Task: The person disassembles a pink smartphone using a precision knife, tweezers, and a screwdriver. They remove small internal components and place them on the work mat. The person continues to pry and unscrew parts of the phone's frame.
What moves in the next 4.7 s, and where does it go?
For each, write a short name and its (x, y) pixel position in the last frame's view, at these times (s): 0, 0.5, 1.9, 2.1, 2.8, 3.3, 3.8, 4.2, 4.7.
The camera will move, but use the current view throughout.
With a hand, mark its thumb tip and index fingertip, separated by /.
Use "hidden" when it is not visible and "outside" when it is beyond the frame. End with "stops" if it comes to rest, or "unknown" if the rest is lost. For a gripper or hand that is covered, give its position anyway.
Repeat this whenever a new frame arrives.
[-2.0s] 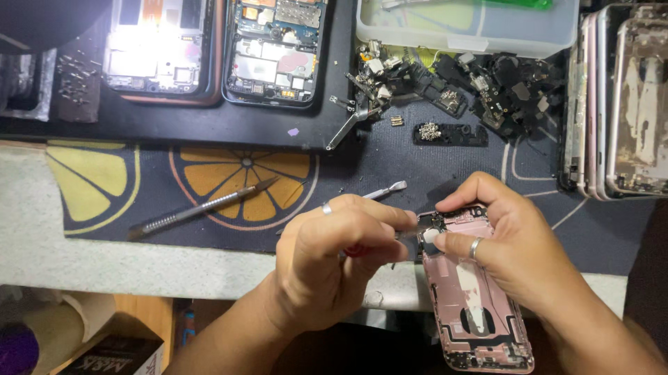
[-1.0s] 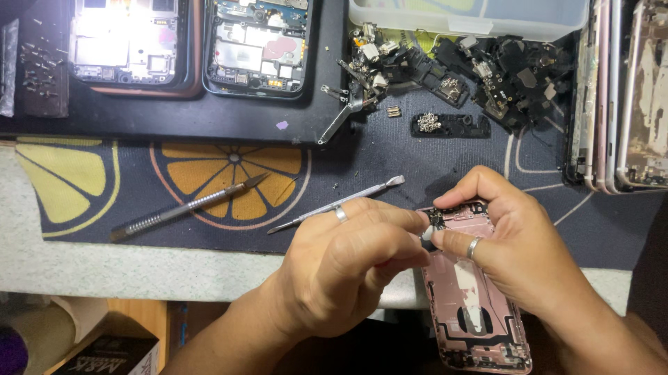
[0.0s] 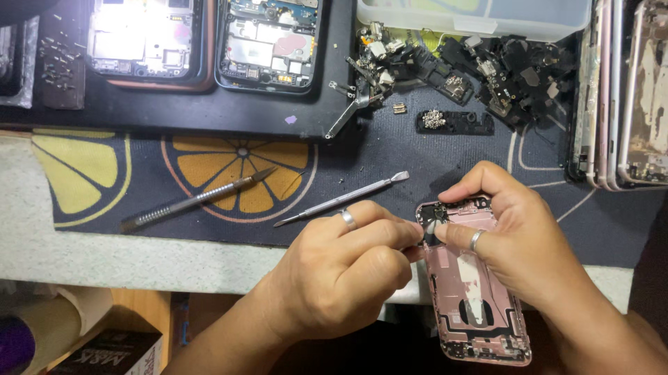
left hand: (412, 260)/(391, 267) (411, 238)/(389, 242) (411, 232)/(378, 245) (412, 233)/(379, 247) (410, 235)/(374, 253) (413, 236)/(384, 250) (406, 253)/(389, 255) (417, 250)/(414, 250) (423, 239)/(411, 247)

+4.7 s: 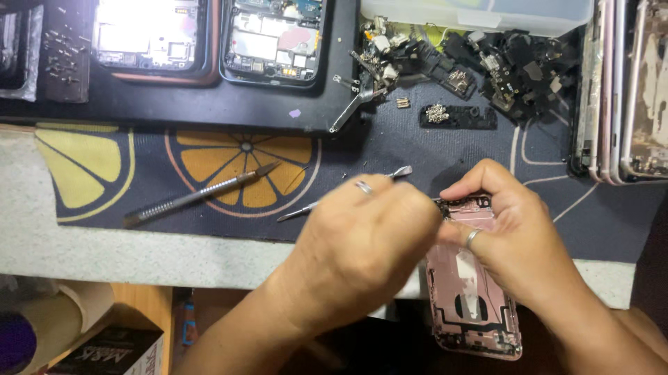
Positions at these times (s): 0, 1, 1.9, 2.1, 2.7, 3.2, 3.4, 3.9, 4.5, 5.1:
pink phone housing: (469, 277) (467, 270) (463, 267) (454, 265) (459, 259) stops
red-capped precision screwdriver: hidden hidden (397, 206) (372, 193) (349, 154) (327, 187) (360, 144) (415, 169) (418, 183) (418, 181)
small black component with silver plate: hidden hidden (433, 216) (432, 215) (449, 216) (516, 172) (503, 169) (473, 191) (463, 213) (462, 218)
left hand: (431, 228)/(419, 235) (427, 237)/(411, 233) (383, 210)/(384, 206) (346, 197)/(333, 184) (318, 157)/(287, 133) (311, 162)/(281, 107) (396, 185)/(434, 174) (460, 200)/(454, 193) (452, 225)/(458, 215) (450, 223)/(456, 219)
right hand: (445, 226)/(450, 198) (441, 225)/(451, 198) (442, 221)/(450, 196) (444, 219)/(442, 193) (450, 226)/(458, 204) (524, 180)/(536, 158) (511, 173)/(522, 145) (476, 195)/(474, 179) (475, 208)/(466, 194) (475, 205)/(460, 193)

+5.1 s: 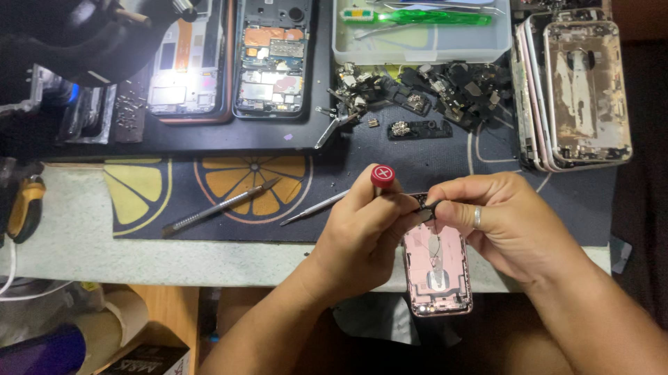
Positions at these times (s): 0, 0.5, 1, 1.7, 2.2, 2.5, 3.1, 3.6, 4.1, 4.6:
pink phone housing: (436, 254) (436, 254) (436, 254) (436, 254) (436, 254) (425, 260) (461, 241) (458, 234) stops
red-capped precision screwdriver: (381, 182) (363, 175) (350, 170) (342, 219) (307, 182) (337, 196) (319, 176) (339, 199) (354, 210) (352, 213)
small black component with silver plate: (426, 213) (426, 184) (414, 181) (342, 86) stops
left hand: (411, 214)/(412, 208) (410, 192)/(405, 191) (405, 186)/(404, 183) (400, 228)/(384, 220) (346, 193)/(360, 163) (365, 192)/(335, 167) (333, 187)/(301, 143) (347, 209)/(307, 206) (371, 210)/(339, 219) (373, 213)/(343, 222)
right hand: (444, 204)/(432, 197) (433, 196)/(431, 179) (434, 186)/(430, 171) (355, 73)/(361, 63) (463, 142)/(474, 146) (402, 325)/(419, 240) (467, 297)/(457, 247) (466, 290)/(457, 236) (454, 291)/(459, 236) (458, 288)/(461, 237)

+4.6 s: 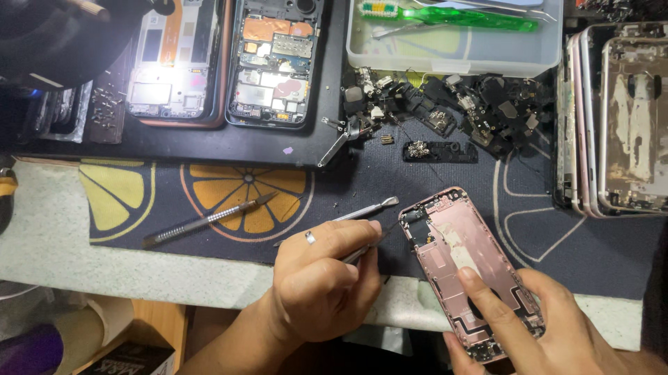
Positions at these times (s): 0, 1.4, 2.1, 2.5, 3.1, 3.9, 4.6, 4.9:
red-capped precision screwdriver: (356, 254) (358, 267) (398, 240) (416, 233) (399, 230) (403, 242) (402, 224) (399, 222)
left hand: (380, 253)/(345, 269) (382, 266)/(344, 296) (403, 256)/(416, 236) (412, 255)/(409, 249) (398, 241)/(401, 232) (397, 267)/(401, 254) (400, 251)/(401, 236) (397, 252)/(405, 239)
right hand: (466, 329)/(475, 276) (455, 341)/(458, 322) (451, 333)/(463, 284) (453, 336)/(467, 287) (456, 337)/(438, 324) (451, 336)/(457, 281) (454, 344)/(463, 284) (453, 342)/(459, 279)

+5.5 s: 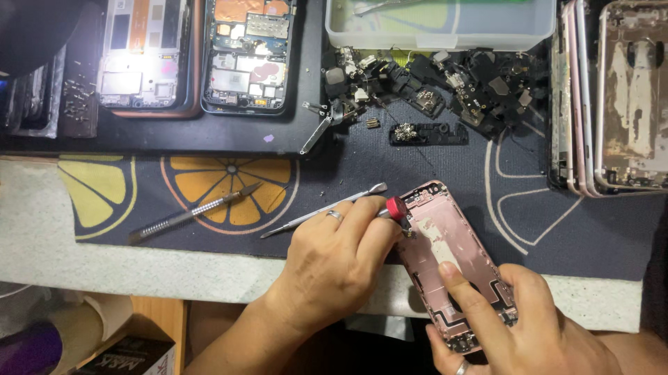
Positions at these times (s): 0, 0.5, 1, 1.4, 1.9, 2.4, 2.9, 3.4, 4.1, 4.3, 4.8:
pink phone housing: (453, 264) (449, 266) (445, 255) (433, 256) (440, 266) stops
red-capped precision screwdriver: (388, 211) (376, 198) (348, 182) (379, 219) (392, 229) (408, 245) (370, 271) (384, 248) (402, 248) (401, 256) (369, 231)
flat black flex component: hidden (398, 215) (371, 200) (404, 231) (442, 241) (431, 258) (439, 257) (431, 277) (435, 269) (432, 272) (425, 257)
left hand: (388, 238)/(388, 223) (385, 227)/(382, 225) (366, 217)/(356, 208) (383, 251)/(392, 240) (387, 259)/(422, 242) (400, 270)/(435, 263) (428, 282)/(409, 234) (415, 267)/(410, 268) (426, 275)/(418, 265) (424, 276)/(406, 272) (413, 248)/(407, 251)
right hand: (446, 326)/(453, 274) (443, 336)/(448, 274) (440, 326)/(442, 262) (436, 310)/(445, 256) (458, 238)/(451, 239) (439, 258)/(436, 232) (453, 257)/(452, 231) (441, 291)/(446, 280) (439, 269)/(438, 261) (440, 272)/(439, 261) (435, 283)/(454, 221)

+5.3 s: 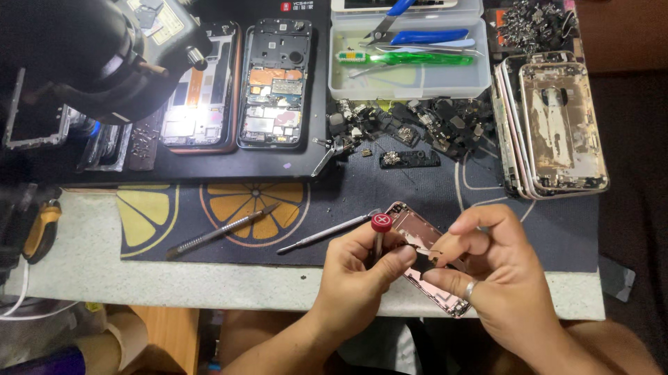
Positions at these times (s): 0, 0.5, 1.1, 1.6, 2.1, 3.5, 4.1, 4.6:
pink phone housing: (428, 259) (428, 259) (428, 259) (428, 259) (428, 259) (435, 272) (429, 276) (430, 268)
red-capped precision screwdriver: (379, 237) (384, 249) (352, 266) (354, 247) (341, 238) (333, 295) (330, 296) (269, 305)
flat black flex component: (422, 261) (419, 253) (345, 109) (375, 126) hidden hidden hidden hidden
left hand: (411, 255)/(420, 242) (416, 263)/(406, 249) (360, 251)/(360, 228) (377, 237)/(365, 229) (366, 228)/(357, 222) (366, 264)/(357, 265) (363, 262)/(355, 262) (303, 304)/(315, 271)
right hand: (432, 281)/(455, 233) (436, 269)/(433, 248) (346, 117)/(346, 97) (388, 125)/(391, 121) (341, 106)/(343, 73) (452, 340)/(461, 268) (443, 347)/(460, 269) (459, 337)/(461, 259)

